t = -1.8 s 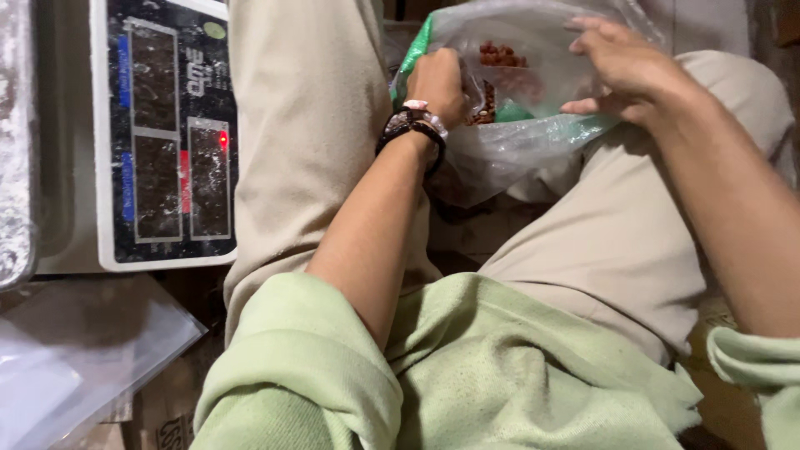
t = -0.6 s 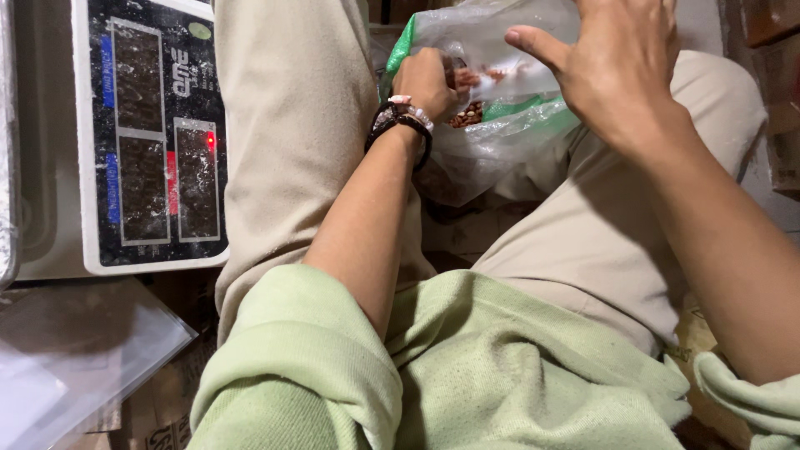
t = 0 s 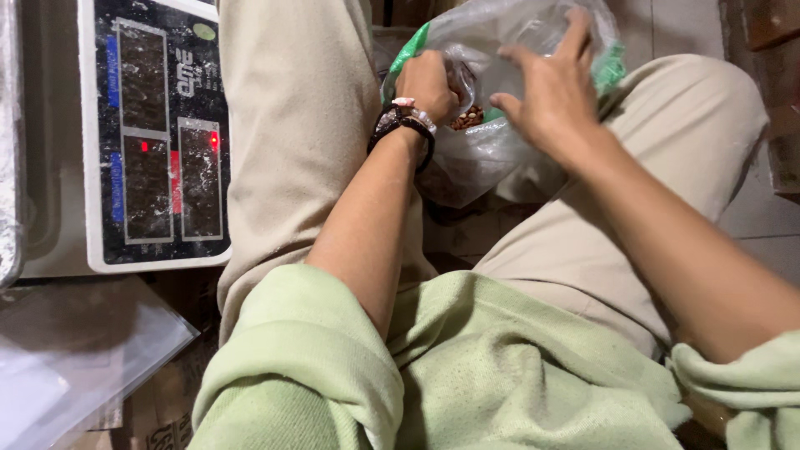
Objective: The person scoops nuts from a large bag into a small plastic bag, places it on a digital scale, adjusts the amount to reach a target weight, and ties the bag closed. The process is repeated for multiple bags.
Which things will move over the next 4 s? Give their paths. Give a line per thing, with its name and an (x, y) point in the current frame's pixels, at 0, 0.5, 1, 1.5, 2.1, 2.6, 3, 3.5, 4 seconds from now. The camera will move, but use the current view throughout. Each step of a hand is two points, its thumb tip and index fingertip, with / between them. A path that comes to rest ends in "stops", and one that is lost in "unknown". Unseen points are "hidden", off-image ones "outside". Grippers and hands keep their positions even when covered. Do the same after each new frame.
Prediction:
small clear bag of peanuts: (464, 87) (461, 101) (465, 100) (458, 103) (462, 101) (463, 98) (462, 99) (470, 95) (463, 105)
large clear and green plastic bag: (494, 106) (501, 96) (501, 96) (501, 96) (501, 96) (492, 106) (495, 102) (498, 106) (503, 120)
left hand: (450, 87)/(452, 81) (453, 85)/(456, 65) (447, 87)/(440, 69) (434, 93)/(428, 72) (461, 101)/(444, 83) (456, 100)/(447, 87) (465, 106)/(453, 103) (462, 109)/(456, 101) (447, 109)/(446, 95)
right hand: (498, 94)/(512, 48) (472, 83)/(476, 86) (478, 86)/(487, 87) (476, 98)/(481, 98) (489, 73)/(502, 73) (472, 134)/(491, 96) (476, 120)/(504, 61) (477, 91)/(488, 61) (528, 52)/(529, 55)

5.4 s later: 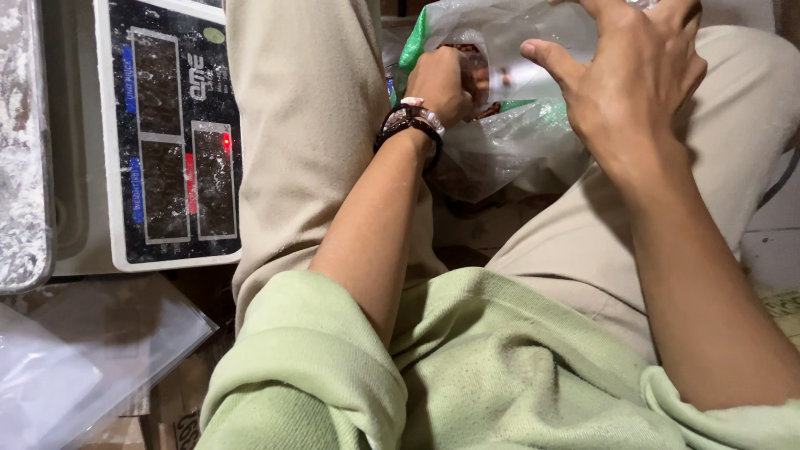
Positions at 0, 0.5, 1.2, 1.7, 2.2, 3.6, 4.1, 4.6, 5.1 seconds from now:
small clear bag of peanuts: (475, 80) (478, 90) (487, 88) (484, 87) (483, 89) (484, 99) (492, 86) (493, 111) hidden
large clear and green plastic bag: (512, 106) (509, 114) (469, 129) stops
left hand: (471, 105)/(475, 90) (469, 106)/(466, 86) (474, 82)/(466, 71) (469, 90)/(461, 61) (478, 93)/(460, 73) (479, 96)/(469, 88) (486, 80)/(473, 47) (470, 54)/(464, 3) unknown
right hand: (529, 55)/(576, 0) (508, 68)/(531, 23) (508, 73)/(513, 80) (504, 73)/(512, 82) (489, 91)/(501, 95) (491, 96)/(503, 106) (517, 55)/(530, 89) (543, 21)/(577, 102) unknown

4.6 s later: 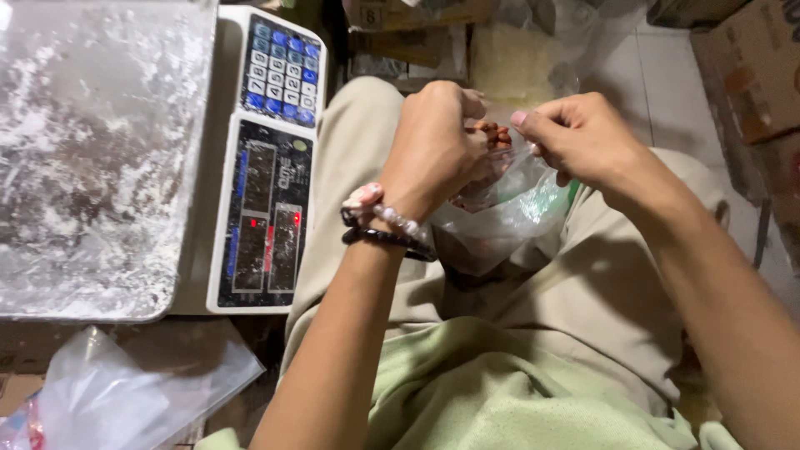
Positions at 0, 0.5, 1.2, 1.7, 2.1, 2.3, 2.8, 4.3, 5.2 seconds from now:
small clear bag of peanuts: (490, 156) (412, 98) (16, 71) (23, 54) (42, 107) (31, 110) (46, 115) (55, 136) (55, 136)
left hand: (478, 126)/(475, 104) (327, 65)/(326, 8) outside outside outside outside (68, 171)/(56, 147) outside outside
right hand: (515, 115)/(536, 157) (420, 1)/(423, 71) outside outside outside outside/(22, 118) (86, 147)/(103, 141) (106, 170)/(81, 158) (112, 213)/(101, 202)

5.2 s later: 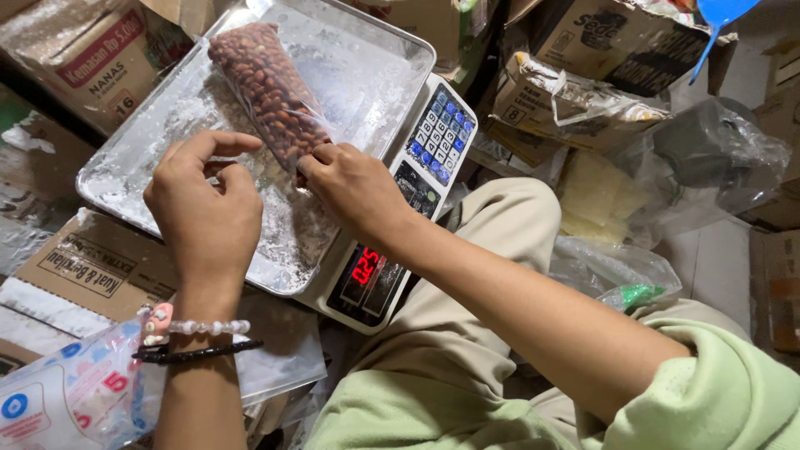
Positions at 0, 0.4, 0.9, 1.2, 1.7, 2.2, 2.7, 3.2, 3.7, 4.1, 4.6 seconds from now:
large clear and green plastic bag: (612, 275) (612, 275) (612, 275) (612, 275) (612, 275) (612, 275) (612, 275) (610, 304) (583, 312) stops
left hand: (226, 168)/(249, 144) (249, 173)/(269, 147) (266, 173)/(288, 144) (274, 170)/(296, 139) (296, 162)/(319, 133) (386, 167)/(415, 141) (565, 246)/(571, 218) (574, 276)/(580, 260) (577, 269)/(589, 251) (516, 230)/(533, 214) (305, 179)/(283, 182)
right hand: (317, 181)/(314, 169) (315, 179)/(315, 175) (322, 154)/(317, 148) (361, 133)/(347, 133) (423, 140)/(409, 130) (571, 189)/(561, 184) (600, 242)/(591, 236) (606, 264)/(600, 258) (601, 255)/(591, 251) (545, 201)/(531, 196) (358, 168)/(363, 150)

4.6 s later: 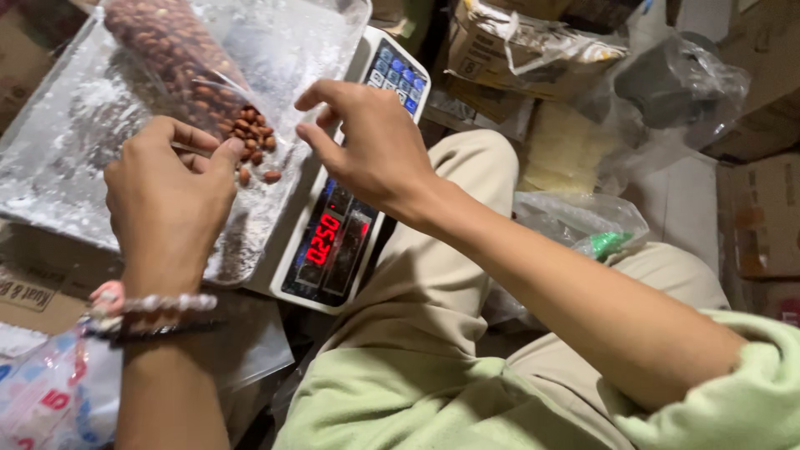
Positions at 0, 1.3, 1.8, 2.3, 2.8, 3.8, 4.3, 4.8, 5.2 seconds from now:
small clear bag of peanuts: (181, 63) (205, 35) (204, 39) (199, 48) (202, 50) (204, 48) (204, 55) (192, 15) (207, 48)
few loose peanuts: (256, 175) (256, 175) (256, 175) (267, 178) (264, 169) (257, 152) hidden hidden hidden
left hand: (245, 148)/(221, 153) outside outside outside outside outside outside outside outside
right hand: (301, 131)/(306, 110) outside outside (279, 182)/(256, 175) (251, 197)/(231, 189) (246, 167)/(234, 160) unknown

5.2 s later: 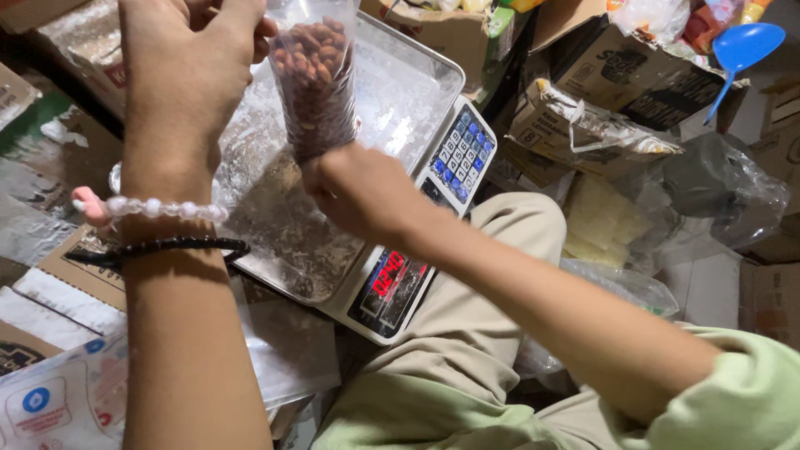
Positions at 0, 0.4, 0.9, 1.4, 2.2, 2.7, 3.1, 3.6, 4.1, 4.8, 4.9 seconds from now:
small clear bag of peanuts: (315, 81) (317, 82) (316, 82) (312, 84) (305, 91) (309, 83) (307, 74) (324, 88) (318, 97) (325, 92) (330, 102)
left hand: outside/(262, 7) outside outside/(258, 9) outside/(241, 24) outside/(231, 23) (124, 181)/(144, 34) (347, 73)/(286, 3) (358, 40)/(334, 21) (295, 46)/(297, 47) (351, 43)/(330, 23) (353, 41)/(322, 11)

